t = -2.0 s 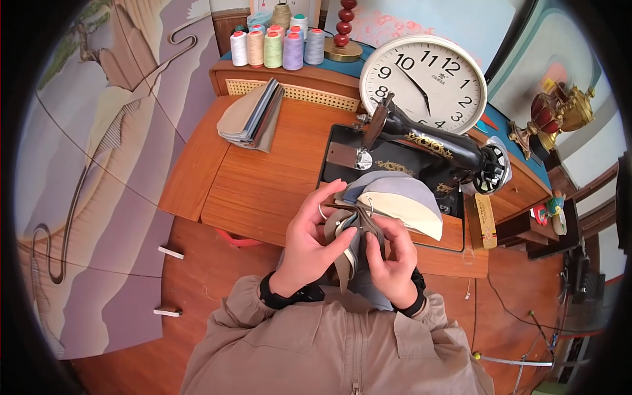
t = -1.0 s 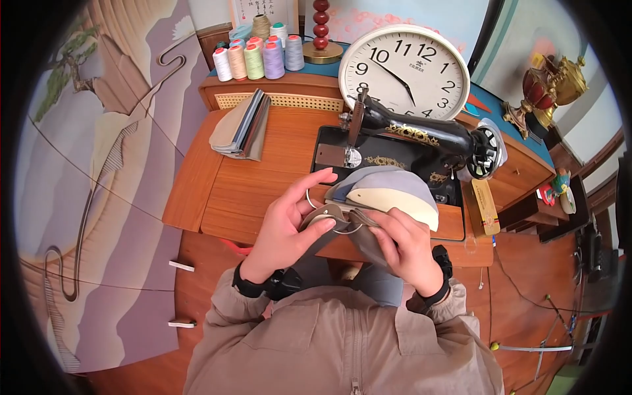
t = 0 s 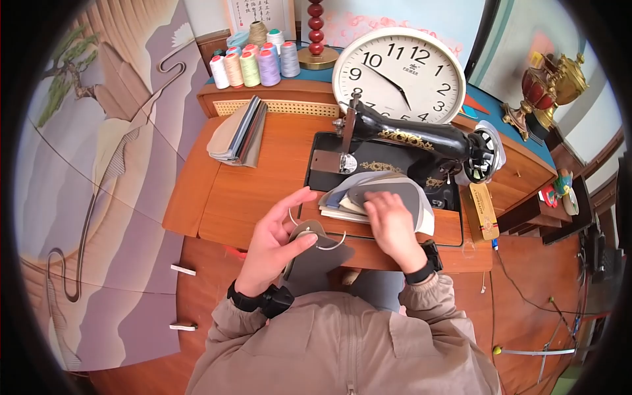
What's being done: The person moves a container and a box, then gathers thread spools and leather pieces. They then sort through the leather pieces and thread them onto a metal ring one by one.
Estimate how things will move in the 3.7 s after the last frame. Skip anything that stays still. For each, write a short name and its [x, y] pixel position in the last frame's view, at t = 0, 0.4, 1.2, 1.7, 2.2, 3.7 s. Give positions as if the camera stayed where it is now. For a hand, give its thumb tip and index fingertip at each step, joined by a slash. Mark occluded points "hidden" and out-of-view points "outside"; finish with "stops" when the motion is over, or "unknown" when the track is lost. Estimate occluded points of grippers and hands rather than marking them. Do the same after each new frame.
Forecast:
metal binder ring: [317, 227] [324, 206] [348, 207] [377, 213] [375, 213] [326, 251]
dark gray leather piece: [318, 255] [317, 226] [358, 234] [366, 257] [377, 238] [352, 245]
left hand: [316, 240]/[308, 188] [317, 220]/[302, 173] [335, 225]/[335, 196] [370, 235]/[373, 206] [368, 232]/[364, 199] [324, 208]/[327, 226]
right hand: [371, 205]/[369, 194] [307, 270]/[327, 227] [353, 242]/[363, 216] [389, 232]/[394, 242] [388, 239]/[387, 229] [358, 243]/[360, 234]

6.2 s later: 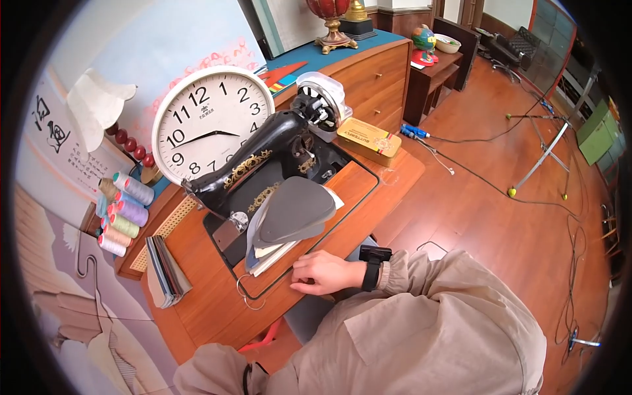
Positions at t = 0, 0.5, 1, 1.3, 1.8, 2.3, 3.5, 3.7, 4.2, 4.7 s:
metal binder ring: [251, 292] [251, 292] [251, 292] [251, 292] [251, 292] [252, 291] [286, 275] [286, 283] [255, 292] [223, 299]

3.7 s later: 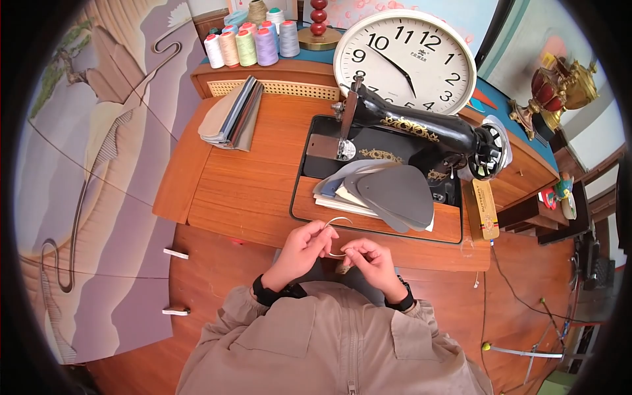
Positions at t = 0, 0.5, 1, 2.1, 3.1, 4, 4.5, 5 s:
metal binder ring: [338, 237] [305, 216] [268, 189] [271, 197] stops
dark gray leather piece: [350, 184] [350, 184] [350, 184] [351, 182] [431, 218] [432, 241] stops
dark gray leather piece: [398, 194] [398, 194] [398, 194] [398, 188] [454, 230] [421, 224] stops
taupe leather piece: hidden hidden hidden hidden [386, 188] [383, 185] [391, 181] [496, 224]
left hand: [330, 232]/[333, 234] [299, 212]/[305, 221] [259, 184]/[262, 189] [259, 186]/[257, 189] stops
right hand: [348, 252]/[342, 249] [341, 249]/[337, 247] [352, 237]/[353, 237] [388, 207]/[388, 187] [442, 243]/[449, 221] [372, 206]/[384, 188] [397, 192]/[397, 192] [490, 237]/[495, 223]

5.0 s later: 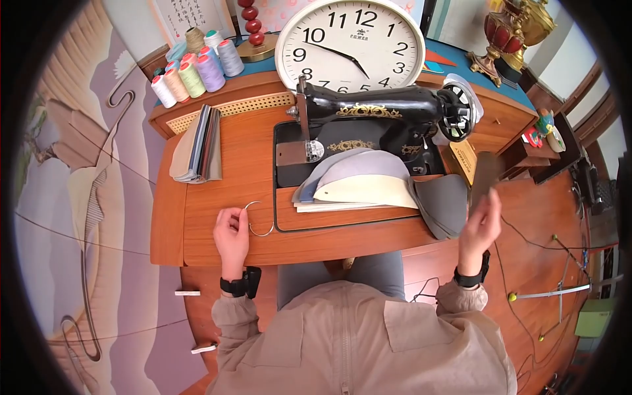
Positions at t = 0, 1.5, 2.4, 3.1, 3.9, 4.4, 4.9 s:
metal binder ring: [258, 218] [238, 217] [336, 246] [445, 198] stops
taupe leather piece: [483, 183] [438, 202] stops
cream and lavender folded leather piece: [363, 185] [299, 197] [314, 211] [314, 211] [297, 215] [286, 230] [249, 230]
stack of folded leather pieces: [321, 190] [283, 201] [297, 194] [297, 194] [267, 207] [261, 234] [239, 210]
left hand: [243, 211]/[241, 215] [225, 214]/[223, 212] [327, 233]/[325, 222] [338, 247]/[337, 242] [288, 246]/[271, 228] [264, 254]/[250, 236] [244, 233]/[227, 197]
right hand: [480, 197]/[481, 183] [306, 220]/[301, 197] [348, 263]/[339, 259] [455, 204]/[458, 197] [357, 213]/[354, 202] [317, 248]/[316, 248] [324, 255]/[320, 249]

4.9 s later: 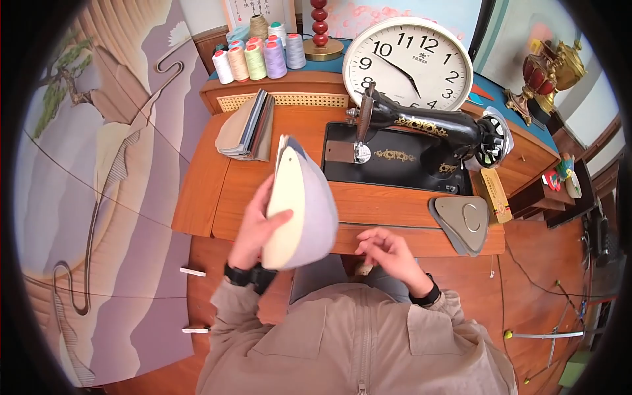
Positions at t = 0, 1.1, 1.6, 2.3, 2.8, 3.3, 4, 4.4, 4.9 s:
cream and lavender folded leather piece: [298, 209] [362, 194] [373, 223] [373, 215] [369, 208] [374, 221] [374, 213] [375, 212] [382, 213]
stack of folded leather pieces: [294, 188] [263, 193] stops
left hand: [292, 212]/[279, 176] [316, 180]/[319, 177] [362, 252]/[366, 249] [340, 233]/[336, 216] [334, 211]/[327, 210] [331, 227]/[326, 224] [332, 221]/[331, 218] [389, 255]/[397, 224] [387, 257]/[392, 222]
right hand: [363, 247]/[358, 242] [382, 239]/[378, 217] [415, 240]/[415, 226] [403, 232]/[399, 231] [405, 210]/[409, 215] [412, 223]/[413, 228] [406, 208]/[411, 213] [405, 211]/[409, 213] [382, 245]/[389, 218]

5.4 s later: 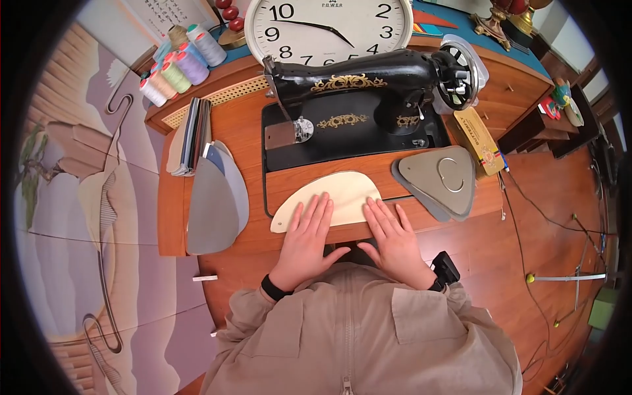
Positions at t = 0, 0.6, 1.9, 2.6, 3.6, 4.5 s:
cream and lavender folded leather piece: [331, 200] [325, 203] [326, 202] [334, 141] [333, 157] [350, 148]
left hand: [348, 248]/[333, 201] [350, 254]/[350, 216] [300, 241]/[295, 226] [308, 160]/[318, 139] [343, 197]/[346, 167] [340, 134]/[337, 130]

